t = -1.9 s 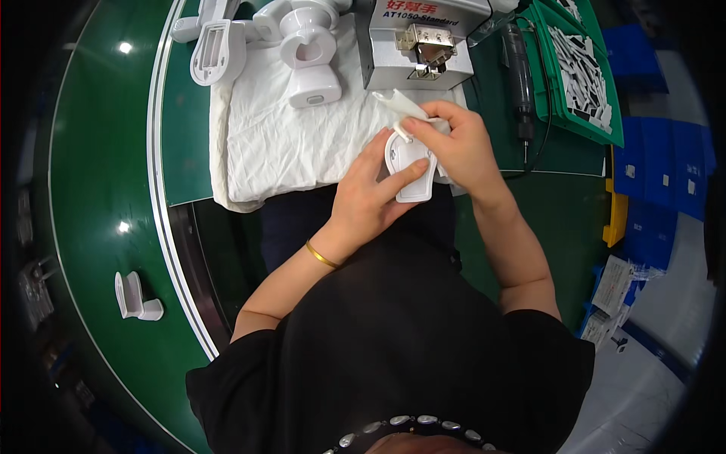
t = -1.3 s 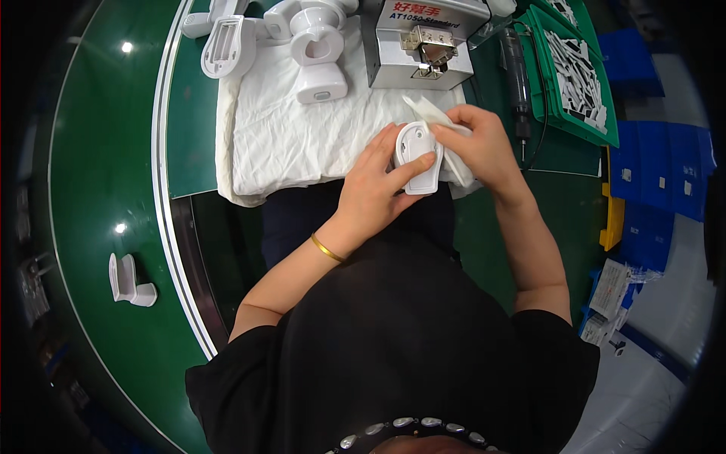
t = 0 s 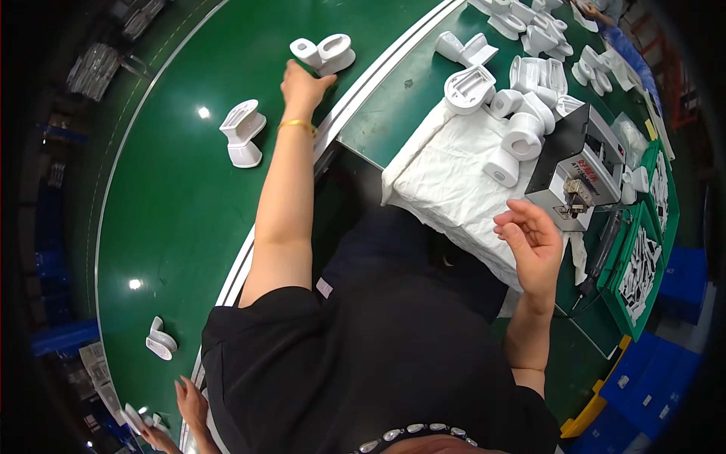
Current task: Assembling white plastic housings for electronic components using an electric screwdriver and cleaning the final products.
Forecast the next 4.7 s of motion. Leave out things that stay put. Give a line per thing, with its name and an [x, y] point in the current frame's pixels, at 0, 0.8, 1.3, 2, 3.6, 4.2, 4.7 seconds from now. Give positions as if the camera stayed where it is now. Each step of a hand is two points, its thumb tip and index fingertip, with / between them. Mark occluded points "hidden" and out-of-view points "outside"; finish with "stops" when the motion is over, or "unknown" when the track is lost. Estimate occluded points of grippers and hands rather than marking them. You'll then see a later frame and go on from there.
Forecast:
white plastic housing: [323, 54] [416, 0] stops
white plastic housing: [242, 133] [549, 219] [567, 271] [570, 251] [558, 251] [550, 254] [531, 260]
black electric screwdriver: [602, 250] [602, 250] [602, 250] [602, 250] [602, 250] [600, 250] [648, 255]
white battery cover: hidden hidden hidden hidden [539, 261] [534, 256] [518, 266]
left hand: [330, 75]/[297, 61] [506, 221]/[527, 194] [528, 302]/[569, 240] [539, 293]/[563, 219] [533, 265]/[552, 215] [517, 279]/[548, 215] [497, 283]/[532, 263]
right hand: [506, 226]/[508, 200] [544, 228]/[556, 207] [584, 261]/[586, 250] [628, 260]/[632, 263] [550, 251]/[558, 222] [604, 247]/[618, 251] [658, 237]/[665, 222]

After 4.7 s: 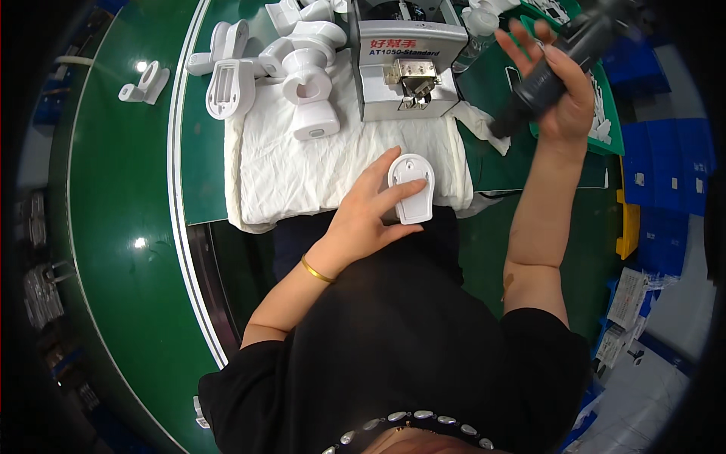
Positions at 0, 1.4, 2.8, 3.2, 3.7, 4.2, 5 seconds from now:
white plastic housing: [411, 188] [409, 190] [130, 131] [130, 121] stops
white plastic housing: [201, 411] [201, 411] [201, 411] [201, 411] [176, 411] [308, 151] [429, 176]
black electric screwdriver: [561, 66] [542, 140] [511, 94] [517, 95] [502, 88] [496, 93] [496, 93]
left hand: [409, 225]/[422, 183] [410, 223]/[422, 186] [145, 136]/[130, 150] [161, 156]/[135, 167] [177, 372]/[178, 379] [269, 145]/[273, 110] [454, 221]/[462, 130]
right hand: [556, 38]/[553, 14] [438, 137]/[478, 75] [498, 78]/[502, 73] [505, 72]/[508, 67] [494, 47]/[505, 35] [316, 233]/[309, 168] [560, 76]/[566, 72]

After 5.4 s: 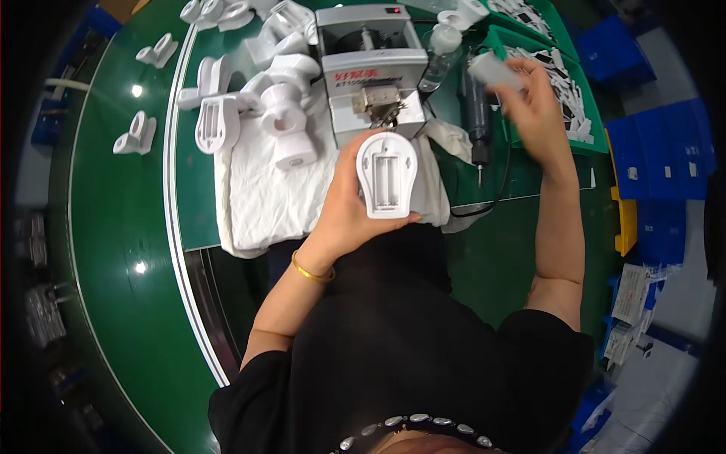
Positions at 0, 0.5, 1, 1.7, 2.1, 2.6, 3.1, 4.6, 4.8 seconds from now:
white plastic housing: [387, 175] [368, 195] [362, 208] [364, 222] [369, 233] [345, 232] [355, 236] [362, 236] [362, 237]
black electric screwdriver: [476, 108] [476, 108] [476, 108] [476, 108] [476, 108] [474, 115] [406, 74] [382, 247] [378, 241]
white battery cover: [496, 72] [385, 208] [365, 226] [366, 240] [371, 244] [351, 233] [360, 242] stops
left hand: [413, 217]/[379, 133] [395, 234]/[357, 147] [389, 249]/[357, 165] [372, 263]/[357, 184] [372, 276]/[349, 192] [359, 263]/[338, 203] [364, 262]/[361, 229] [367, 267]/[364, 231] [368, 267]/[364, 232]
right hand: [500, 83]/[496, 68] [394, 204]/[383, 178] [377, 216]/[373, 199] [363, 231]/[365, 159] [372, 226]/[366, 160] [462, 96]/[470, 91] [360, 65]/[375, 34] [331, 227]/[334, 164] [329, 223]/[335, 164]

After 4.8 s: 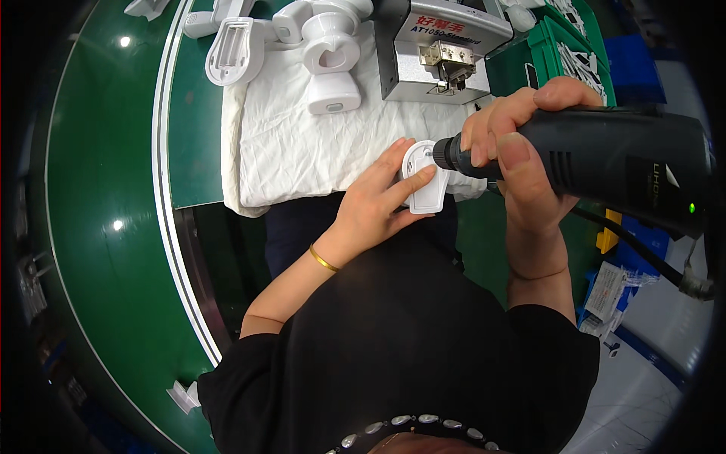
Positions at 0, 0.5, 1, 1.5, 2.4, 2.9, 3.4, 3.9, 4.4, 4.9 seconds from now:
white plastic housing: [424, 177] [424, 177] [423, 177] [422, 178] [420, 176] [475, 172] [497, 161] [428, 179] [419, 176] [424, 176]
small white wiping cloth: [521, 122] [521, 122] [521, 122] [521, 122] [521, 122] [524, 128] [563, 40] [523, 21] [540, 79] [450, 224]
black electric screwdriver: [584, 155] [582, 136] [576, 160] [591, 151] [525, 97] stops
white battery cover: [427, 187] [426, 187] [426, 186] [424, 186] [424, 181] [477, 179] [498, 165] [433, 186] [423, 181] [427, 180]
left hand: [423, 211]/[435, 171] [422, 212]/[432, 171] [419, 209]/[422, 166] [415, 209]/[421, 168] [427, 207]/[395, 132] [463, 205]/[492, 125] [491, 209]/[490, 92] [431, 209]/[412, 129] [429, 207]/[396, 131] [428, 207]/[403, 130]
right hand: [493, 136]/[530, 79] [478, 136]/[507, 67] [474, 138]/[506, 67] [491, 142]/[518, 64] [518, 83]/[532, 69] [514, 130]/[515, 128] [553, 40]/[557, 31] [524, 26]/[522, 14] [542, 75]/[535, 61] [437, 216]/[440, 206]

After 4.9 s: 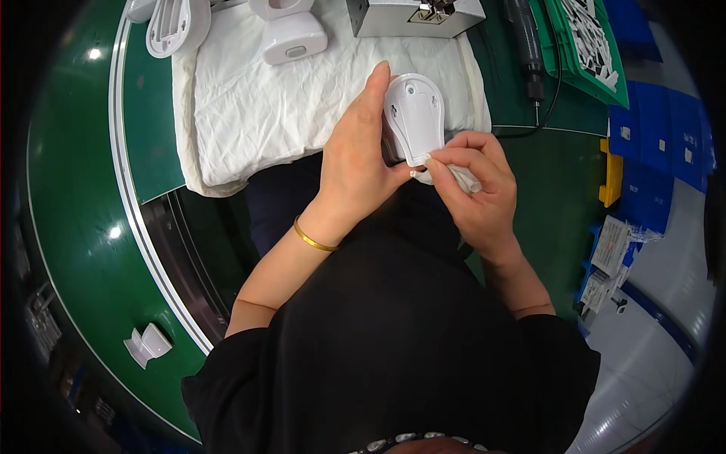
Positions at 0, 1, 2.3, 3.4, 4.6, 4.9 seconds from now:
white plastic housing: [413, 120] [414, 122] [412, 124] [405, 119] [74, 166] [66, 146]
white plastic housing: [147, 344] [147, 344] [147, 344] [147, 344] [147, 344] [90, 310]
small white wiping cloth: [451, 175] [454, 175] [428, 91] [457, 74] [502, 40] [502, 40]
left hand: [422, 158]/[380, 65] [419, 159]/[386, 70] [421, 156]/[376, 61] [414, 157]/[358, 56] [95, 164]/[79, 182] [89, 266]/[87, 295]
right hand: [434, 167]/[437, 155] [433, 166]/[434, 156] [424, 82]/[420, 65] [438, 75]/[432, 68] [362, 141]/[327, 107] [406, 120]/[381, 93]

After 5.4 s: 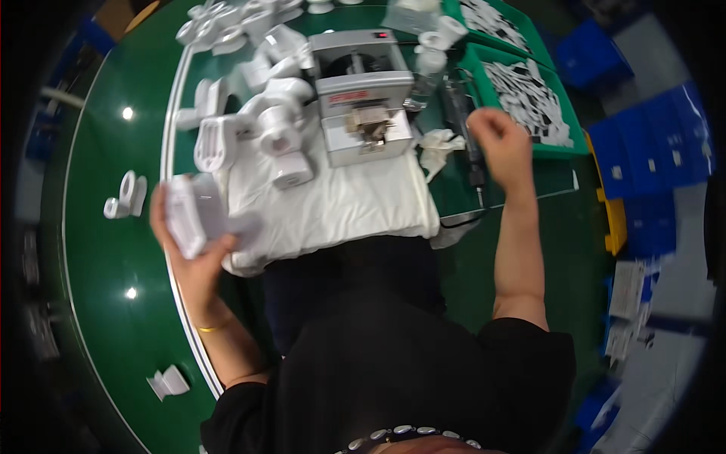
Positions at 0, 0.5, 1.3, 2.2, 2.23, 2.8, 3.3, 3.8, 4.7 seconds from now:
white plastic housing: [202, 213] [384, 191] hidden [381, 223] [381, 225] [346, 234] [253, 200] [241, 195] [241, 195]
white battery cover: hidden hidden [399, 206] [388, 236] [388, 238] [351, 239] hidden hidden hidden
grey screw feeder machine: [362, 96] [362, 96] [362, 96] [362, 96] [362, 96] [362, 96] [362, 96] [369, 100] [383, 85]
left hand: [233, 234]/[165, 183] [409, 234]/[370, 149] unknown
right hand: [472, 122]/[471, 118] [510, 101]/[519, 101] [410, 203]/[402, 175] [387, 223]/[385, 180] [387, 223]/[384, 182] [382, 216]/[379, 197] [445, 96]/[435, 93] [426, 65]/[403, 57] [434, 81]/[438, 37]

